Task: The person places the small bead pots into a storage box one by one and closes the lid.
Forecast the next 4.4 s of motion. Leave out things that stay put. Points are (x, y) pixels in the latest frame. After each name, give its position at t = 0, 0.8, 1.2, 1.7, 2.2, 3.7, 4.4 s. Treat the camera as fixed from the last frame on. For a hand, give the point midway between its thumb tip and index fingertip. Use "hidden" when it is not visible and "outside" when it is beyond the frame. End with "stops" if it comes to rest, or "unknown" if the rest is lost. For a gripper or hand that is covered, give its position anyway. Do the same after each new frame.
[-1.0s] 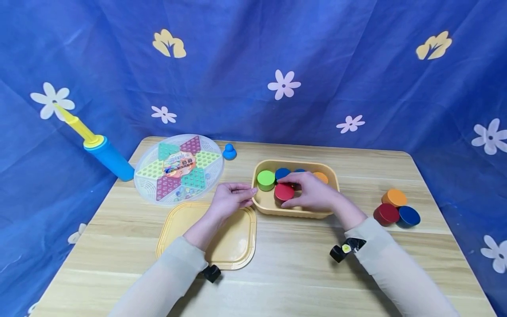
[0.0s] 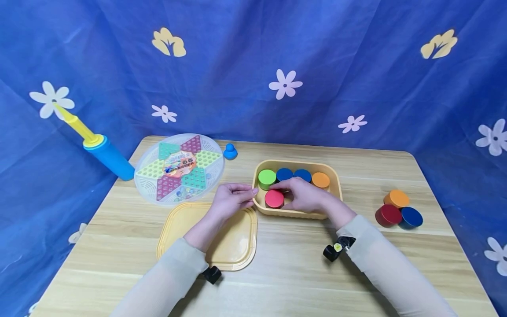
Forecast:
right hand: (260, 200) (252, 199) (264, 194) (293, 189) (326, 186) (383, 194) (377, 191)

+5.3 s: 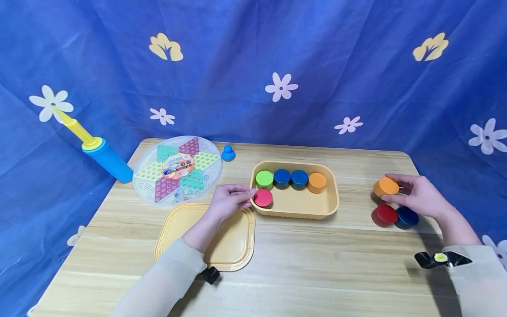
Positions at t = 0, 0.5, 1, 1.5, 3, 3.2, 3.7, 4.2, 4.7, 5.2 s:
orange-lidded bead pot: (386, 188) (374, 183) (355, 180) (330, 180) (285, 197) (283, 198) stops
right hand: (372, 187) (359, 183) (339, 180) (315, 181) (270, 198) (268, 199) (266, 200) (272, 197) (296, 191) (331, 189)

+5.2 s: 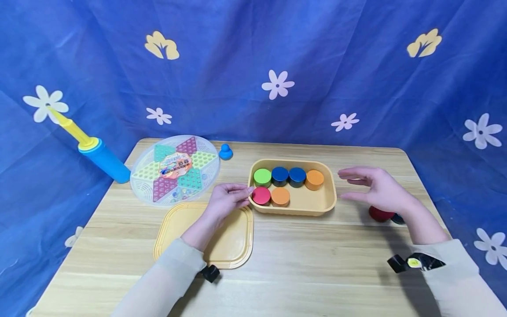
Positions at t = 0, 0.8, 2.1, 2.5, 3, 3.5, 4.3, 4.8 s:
red-lidded bead pot: (381, 213) (381, 213) (378, 199) (367, 194) (344, 185) (324, 185) (302, 195) (299, 197)
right hand: (328, 185) (368, 200) (361, 200) (350, 194) (328, 186) (307, 186) (285, 196) (282, 199)

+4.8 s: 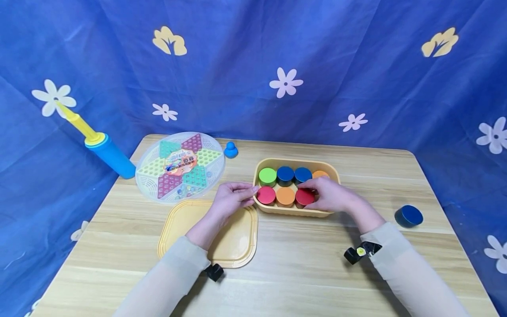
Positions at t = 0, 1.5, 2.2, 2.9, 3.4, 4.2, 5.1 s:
blue-lidded bead pot: (409, 217) (409, 217) (409, 217) (412, 216) (412, 216) (401, 203) (356, 190)
right hand: (287, 199) (347, 184) (390, 198) (398, 213) (396, 216) (384, 202) (341, 191)

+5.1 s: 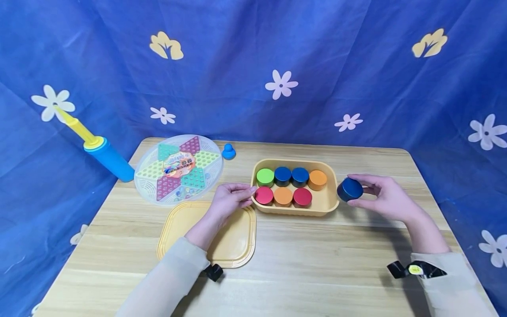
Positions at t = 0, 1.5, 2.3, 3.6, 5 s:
blue-lidded bead pot: (350, 189) (321, 194) (322, 197) (320, 202) (320, 202)
left hand: (240, 189) (241, 190) (240, 189) (240, 189) (203, 173)
right hand: (336, 190) (305, 196) (305, 199) (304, 194) (305, 179)

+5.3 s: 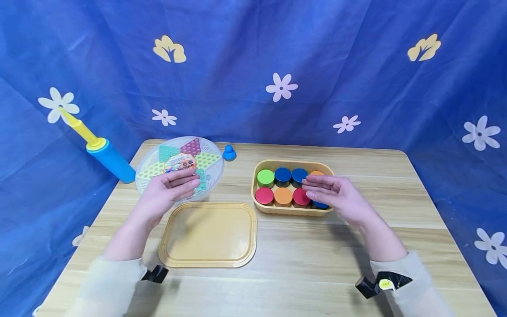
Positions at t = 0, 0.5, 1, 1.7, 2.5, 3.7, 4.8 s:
beige storage box lid: (209, 234) (209, 234) (209, 234) (208, 236) (194, 219) (262, 160) (274, 163)
left hand: (182, 177) (154, 200) (147, 218) (151, 222) (132, 208) (186, 158) (212, 164)
right hand: (294, 187) (262, 219) (249, 228) (245, 227) (235, 216) (302, 150) (306, 163)

